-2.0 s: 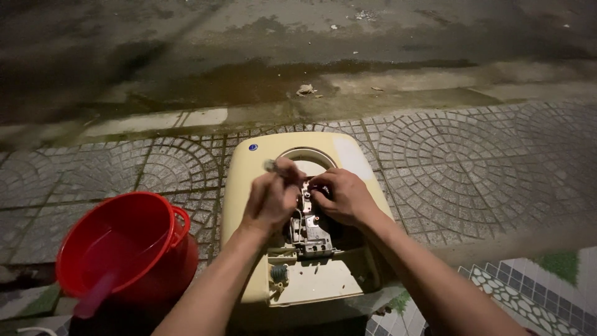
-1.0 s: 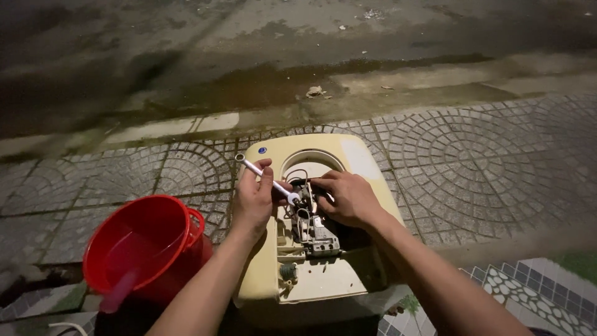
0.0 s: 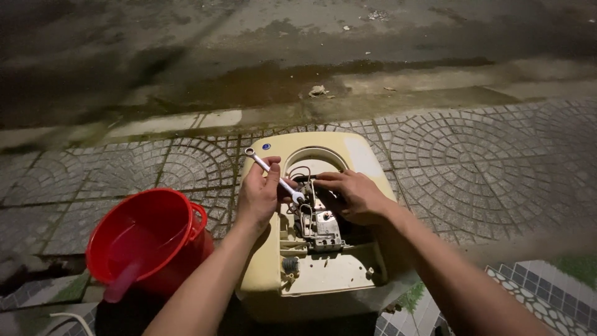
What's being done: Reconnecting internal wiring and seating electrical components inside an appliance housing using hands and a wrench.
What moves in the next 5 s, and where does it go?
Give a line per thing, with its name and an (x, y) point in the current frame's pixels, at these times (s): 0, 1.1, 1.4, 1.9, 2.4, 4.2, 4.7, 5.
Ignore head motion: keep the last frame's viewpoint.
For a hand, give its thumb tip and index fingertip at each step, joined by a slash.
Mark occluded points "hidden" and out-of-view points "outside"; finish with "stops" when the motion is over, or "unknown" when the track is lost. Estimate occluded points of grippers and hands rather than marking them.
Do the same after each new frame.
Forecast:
left hand: (274, 162)/(278, 161) (276, 162)/(281, 162) (276, 162)/(281, 162) (280, 162)/(283, 162) (281, 161)/(284, 161) (285, 164)/(289, 164) stops
right hand: (331, 197)/(314, 184) (326, 225)/(323, 212) (327, 223)/(324, 215) (331, 221)/(329, 216) (325, 214)/(332, 213) unknown

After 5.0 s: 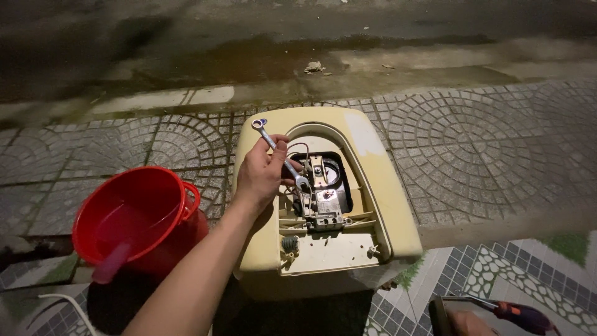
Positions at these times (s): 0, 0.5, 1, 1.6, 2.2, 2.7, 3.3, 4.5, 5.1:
silver combination wrench: (281, 155) (280, 153) (280, 151) (273, 148) (263, 147) (262, 149) (263, 152) (285, 159) (272, 152)
thin brown wire with connector: (300, 145) (300, 145) (300, 145) (300, 145) (300, 145) (295, 140) (297, 135) (309, 143) (290, 136)
left hand: (282, 140)/(286, 141) (282, 138)/(287, 140) (281, 136)/(286, 139) (267, 132)/(278, 134) (250, 129)/(268, 130) (254, 128)/(273, 133) (261, 128)/(279, 137) (308, 158)/(305, 156) (289, 150)/(287, 145)

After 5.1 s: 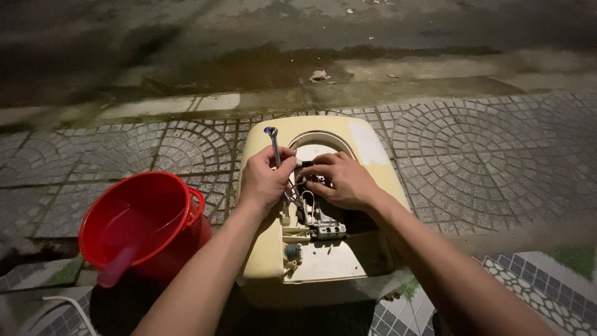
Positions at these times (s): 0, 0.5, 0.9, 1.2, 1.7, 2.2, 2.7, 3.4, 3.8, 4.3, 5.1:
silver combination wrench: (278, 163) (282, 162) (279, 161) (285, 164) (304, 175) (296, 172) stops
left hand: (295, 161)/(293, 156) (297, 159)/(294, 155) (295, 161)/(294, 156) (296, 162)/(293, 158) (305, 180)/(301, 176) (296, 183)/(293, 183) (294, 185)/(292, 187) (296, 183)/(295, 183) (300, 185)/(297, 186) (300, 183)/(297, 182) (300, 183)/(297, 180)
right hand: (308, 185)/(303, 174) (311, 187)/(303, 168) (308, 185)/(303, 175) (309, 184)/(304, 163) (329, 177)/(322, 170) (323, 183)/(310, 165) (323, 184)/(309, 171) (322, 183)/(307, 174) (323, 184)/(307, 180) (323, 183)/(308, 182) (321, 185)/(312, 174)

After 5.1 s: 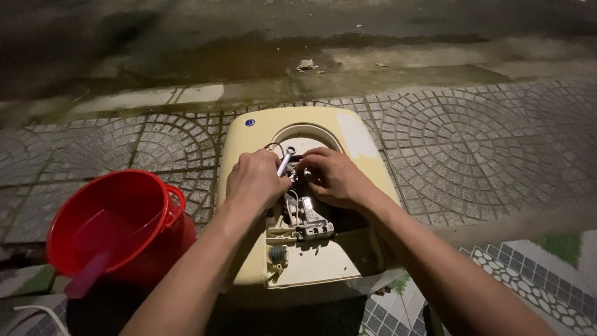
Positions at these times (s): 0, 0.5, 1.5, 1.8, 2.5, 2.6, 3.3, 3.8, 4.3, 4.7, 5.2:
silver combination wrench: (281, 172) (282, 171) (284, 171) (283, 172) (281, 170) (280, 170) (275, 160) (280, 163) (280, 159) (277, 164) (272, 149)
left hand: (284, 180)/(280, 177) (281, 183)/(280, 180) (283, 180)/(283, 178) (282, 182)/(284, 178) (283, 179)/(285, 173) (283, 180)/(285, 173) (286, 177)/(283, 171) (287, 180)/(281, 172) (282, 174)/(282, 175) (296, 174)/(288, 172) (286, 162)/(281, 167)

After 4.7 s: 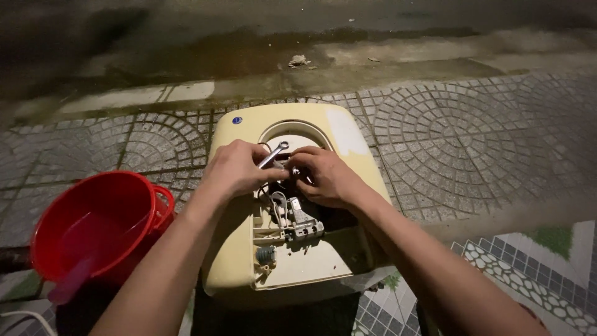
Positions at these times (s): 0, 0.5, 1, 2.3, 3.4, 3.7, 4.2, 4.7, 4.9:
silver combination wrench: (263, 163) (258, 148) (255, 148) (264, 146) (265, 155) stops
thin brown wire with connector: (266, 146) (267, 149) (269, 170) (275, 167) (271, 141) (275, 141) (275, 142) (277, 157) (276, 144)
left hand: (282, 173)/(274, 171) (273, 160)/(269, 166) (281, 168)/(274, 164) (282, 161)/(277, 162) (279, 170)/(274, 169) stops
right hand: (296, 181)/(288, 168) (296, 183)/(285, 169) (299, 183)/(283, 171) (298, 183)/(287, 172) (298, 177)/(294, 156) (299, 177)/(293, 159) (300, 179)/(294, 162) stops

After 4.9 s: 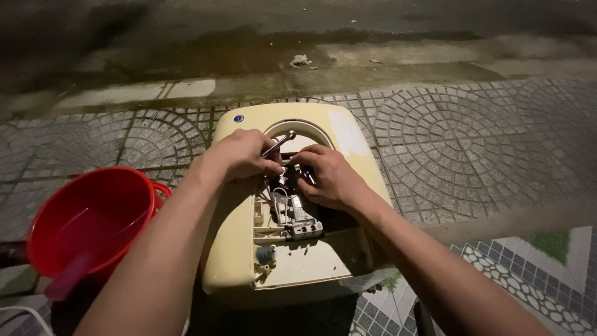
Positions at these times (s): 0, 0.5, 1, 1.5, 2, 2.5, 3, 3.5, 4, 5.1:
thin brown wire with connector: (277, 144) (278, 157) (278, 156) (276, 160) (278, 162) (280, 163) hidden hidden hidden (270, 146)
left hand: (282, 170)/(276, 167) (282, 172)/(278, 166) (282, 165)/(275, 163) (279, 167)/(276, 171) (288, 171)/(271, 167) (276, 169)/(277, 163) (272, 167)/(278, 162) (262, 168)/(284, 166) (278, 176)/(275, 168) (269, 175)/(271, 169)
right hand: (300, 179)/(292, 164) (299, 179)/(291, 165) (300, 182)/(287, 168) (300, 178)/(282, 169) (298, 181)/(285, 173) (300, 179)/(284, 171) (300, 179)/(273, 168) (294, 177)/(279, 159) (295, 179)/(286, 156) (298, 182)/(292, 164)

